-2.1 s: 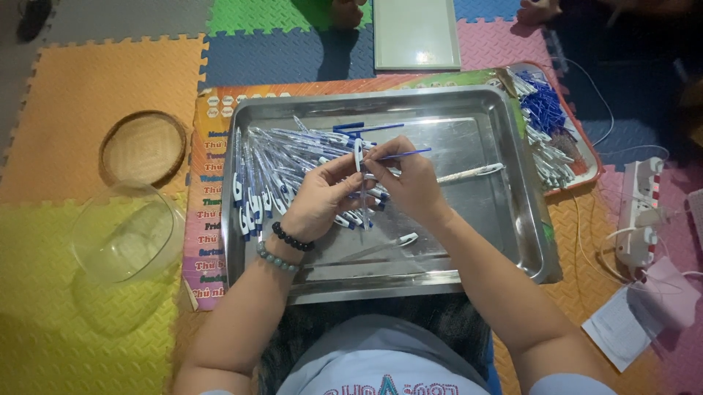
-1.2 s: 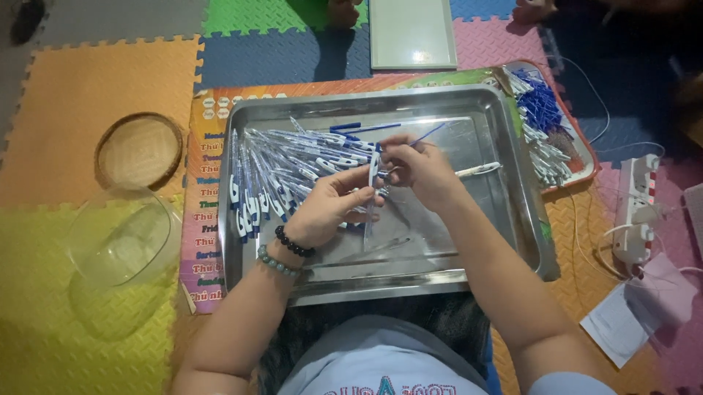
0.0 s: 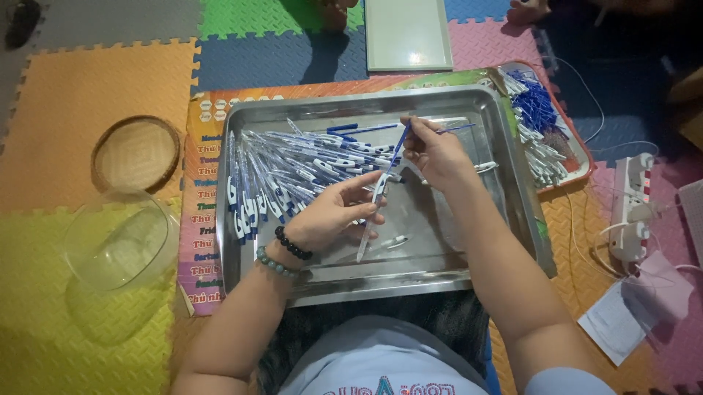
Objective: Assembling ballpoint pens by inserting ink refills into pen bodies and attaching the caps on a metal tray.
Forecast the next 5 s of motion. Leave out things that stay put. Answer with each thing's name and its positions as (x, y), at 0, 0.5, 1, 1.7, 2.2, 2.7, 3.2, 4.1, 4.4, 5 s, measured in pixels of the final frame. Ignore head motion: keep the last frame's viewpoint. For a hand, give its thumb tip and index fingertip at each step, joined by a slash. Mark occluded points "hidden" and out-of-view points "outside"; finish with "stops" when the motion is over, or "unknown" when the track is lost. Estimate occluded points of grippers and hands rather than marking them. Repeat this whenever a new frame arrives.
clear pen barrel with white clip: (371, 216) (368, 223) (368, 223) (367, 212) (360, 211) (360, 211) (374, 232) (373, 244) stops
thin blue rod: (448, 129) (444, 129) hidden hidden hidden hidden hidden (469, 98) (449, 104) (445, 107)
blue pen plunger: (402, 138) (397, 126) (385, 125) stops
thin ink refill: hidden hidden hidden hidden (384, 156) (445, 115) (483, 108) hidden hidden hidden
left hand: (373, 209)/(380, 172) (368, 214)/(375, 170) (370, 214)/(376, 170) (368, 203)/(369, 159) (369, 193)/(374, 167) (369, 202)/(369, 169) (376, 234)/(384, 220) (353, 197)/(358, 190) (311, 170)/(314, 156) (336, 168)/(333, 155)
right hand: (412, 118)/(404, 120) (418, 112)/(413, 117) (414, 110)/(428, 103) (382, 145)/(375, 149) (395, 134)/(386, 145) (444, 108)/(443, 112) (482, 108)/(490, 104) (456, 102)/(460, 102) (438, 111)/(444, 107) (435, 122)/(438, 124)

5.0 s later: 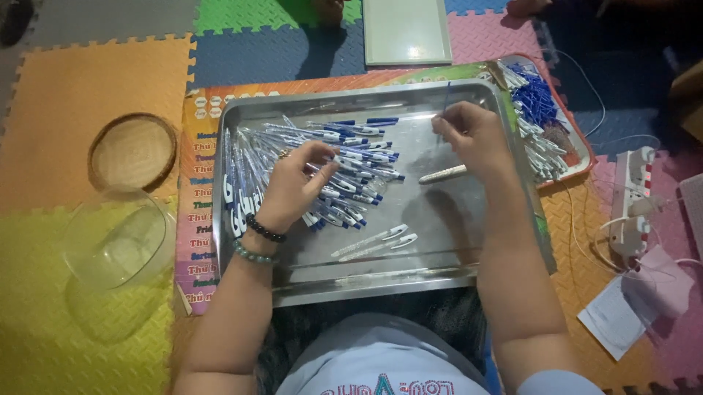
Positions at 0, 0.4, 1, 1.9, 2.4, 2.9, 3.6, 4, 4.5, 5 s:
clear pen barrel with white clip: (321, 168) (345, 184) (354, 184) (357, 181) (357, 182) (355, 182) (354, 182) (357, 181) stops
thin blue rod: (446, 104) (403, 133) (401, 139) (400, 151) (401, 152) (406, 151) (414, 147) (406, 152) (402, 152) (402, 161)
left hand: (336, 166)/(333, 153) (345, 165)/(337, 137) (359, 187)/(352, 142) (362, 184)/(352, 144) (359, 182)/(353, 146) (352, 171)/(354, 148) (349, 168)/(348, 143) (357, 175)/(352, 142) (359, 177)/(352, 144) (358, 179)/(355, 148)
right hand: (436, 119)/(439, 122) (381, 147)/(386, 141) (370, 156)/(377, 150) (361, 165)/(370, 159) (362, 167)/(371, 160) (365, 163)/(373, 157) (373, 158)/(380, 151) (364, 163)/(371, 157) (361, 164)/(370, 159) (368, 162)/(372, 157)

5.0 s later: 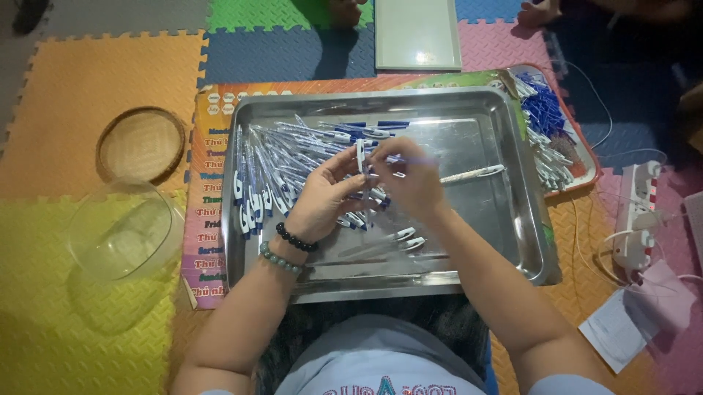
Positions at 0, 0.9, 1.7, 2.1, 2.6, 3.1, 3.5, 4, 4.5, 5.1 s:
clear pen barrel with white clip: (378, 242) (378, 242) (378, 242) (378, 242) (378, 242) (378, 242) (378, 242) (413, 216) (448, 191) (467, 176)
clear pen barrel with white clip: (365, 182) (381, 207) (377, 211) (373, 205) (358, 182) (359, 190) (390, 214) (397, 220) (457, 185) (469, 163)
clear pen barrel with white clip: (388, 250) (388, 250) (388, 250) (388, 250) (388, 250) (388, 250) (388, 250) (388, 250) (446, 198) (474, 183)
clear pen barrel with white clip: (469, 174) (469, 174) (469, 174) (469, 174) (469, 174) (469, 174) (469, 174) (469, 174) (469, 174) (477, 140)
thin blue rod: (409, 160) (436, 132) hidden hidden hidden (401, 149) (511, 92) (513, 94) hidden hidden
blue pen plunger: hidden (395, 149) (380, 117) (385, 116) (385, 116) (385, 116) (385, 116) (385, 116) hidden hidden
thin ink refill: hidden hidden hidden hidden hidden (378, 161) (482, 117) (488, 109) (506, 101) hidden
left hand: (364, 178)/(361, 147) (378, 203)/(386, 170) (376, 204)/(384, 174) (376, 192)/(378, 156) (358, 167)/(367, 164) (358, 169)/(364, 165) (386, 214)/(395, 186) (385, 253)/(398, 216) (430, 213)/(454, 180) (417, 163)/(426, 156)
right hand: (374, 161)/(379, 156) (401, 138)/(393, 140) (402, 110)/(395, 115) (398, 128)/(381, 130) (384, 158)/(372, 153) (396, 146)/(387, 148) (485, 101)/(484, 106) (496, 97)/(487, 104) (514, 94)/(500, 99) (529, 94)/(512, 103)

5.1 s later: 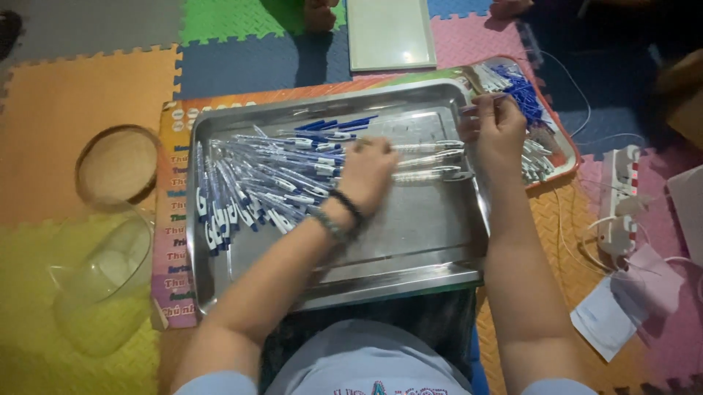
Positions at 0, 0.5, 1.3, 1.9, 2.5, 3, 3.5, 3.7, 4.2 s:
clear pen barrel with white clip: (426, 146) (407, 162) stops
clear pen barrel with white clip: hidden hidden (333, 179) (343, 178) (341, 181) (340, 183) (342, 184) (343, 187) (352, 202)
thin blue rod: hidden (449, 96) (404, 139) (396, 139) (385, 154) (384, 156) (379, 162) (372, 182) (388, 142)
left hand: (387, 168)/(395, 160) (323, 162)/(325, 161) (336, 174)/(332, 149) (345, 177)/(346, 153) (341, 184)/(344, 161) (342, 185)/(343, 161) (342, 185)/(341, 159) (342, 185)/(343, 160) (353, 201)/(359, 174)
right hand: (488, 94)/(474, 104) (431, 103)/(427, 102) (384, 136)/(381, 141) (361, 150)/(365, 149) (351, 168)/(356, 160) (348, 173)/(355, 166) (347, 173)/(354, 167) (342, 175)/(341, 172) (359, 153)/(357, 161)

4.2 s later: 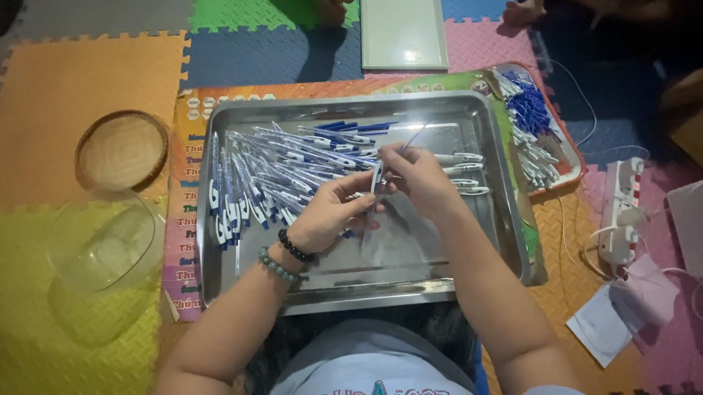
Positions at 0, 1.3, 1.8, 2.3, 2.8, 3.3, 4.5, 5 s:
clear pen barrel with white clip: (372, 199) (363, 204) (361, 205) (362, 201) (323, 187) (324, 186) (323, 188) (336, 194)
thin blue rod: (411, 140) (465, 133) (437, 135) (408, 154) (419, 156) (418, 153) (474, 134) (496, 125)
blue pen plunger: hidden (414, 139) (388, 143) (408, 148) (412, 146) (412, 144) (408, 150) (405, 149)
thin ink refill: hidden hidden hidden hidden hidden (386, 151) (462, 118) (487, 113)
left hand: (374, 198)/(380, 172) (365, 197)/(371, 176) (364, 192)/(367, 172) (363, 183)/(359, 165) (334, 164)/(339, 168) (334, 164)/(340, 166) (333, 163)/(338, 166) (347, 171)/(351, 172)
right hand: (382, 151)/(378, 158) (430, 121)/(431, 128) (398, 124)/(400, 114) (368, 159)/(363, 167) (385, 143)/(383, 147) (388, 137)/(378, 148) (428, 125)/(440, 119) (466, 114)/(468, 112)

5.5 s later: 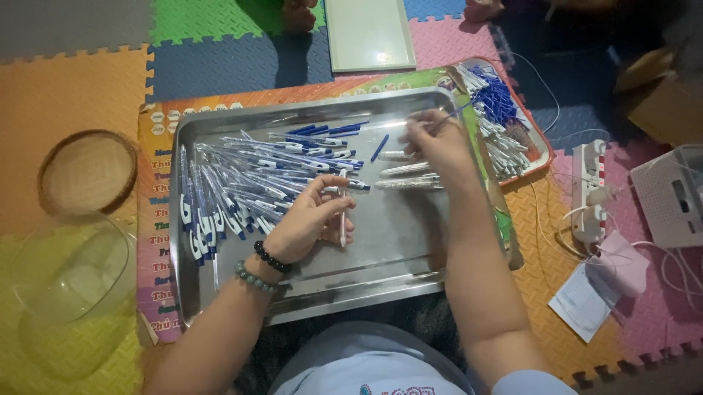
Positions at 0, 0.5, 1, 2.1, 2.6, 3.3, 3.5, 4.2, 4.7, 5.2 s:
clear pen barrel with white clip: (343, 208) (344, 206) (355, 202) hidden hidden hidden hidden hidden hidden hidden
clear pen with blue refill: hidden hidden hidden hidden hidden hidden (325, 192) (343, 180) stops
thin blue rod: (448, 116) (397, 140) (461, 115) (417, 128) (426, 132) (396, 114) (413, 116) (389, 146) (382, 159) (374, 174)
blue pen plunger: (379, 148) (372, 148) (360, 147) (360, 147) (360, 147) (360, 147) (360, 147) hidden hidden hidden
left hand: (347, 198)/(347, 181) (349, 201)/(341, 174) (360, 214)/(359, 185) (270, 182)/(274, 179) (278, 229)/(286, 220) (297, 239)/(302, 227) (325, 198)/(328, 184) (350, 184)/(341, 158) (348, 183)/(339, 159) (349, 185)/(338, 163)
right hand: (407, 124)/(411, 119) (376, 150)/(377, 148) (428, 103)/(422, 100) (380, 147)/(380, 143) (386, 144)/(390, 138) (378, 146)/(381, 132) (377, 137)/(384, 141) (347, 166)/(354, 158) (342, 170)/(349, 165) (340, 174)/(345, 171)

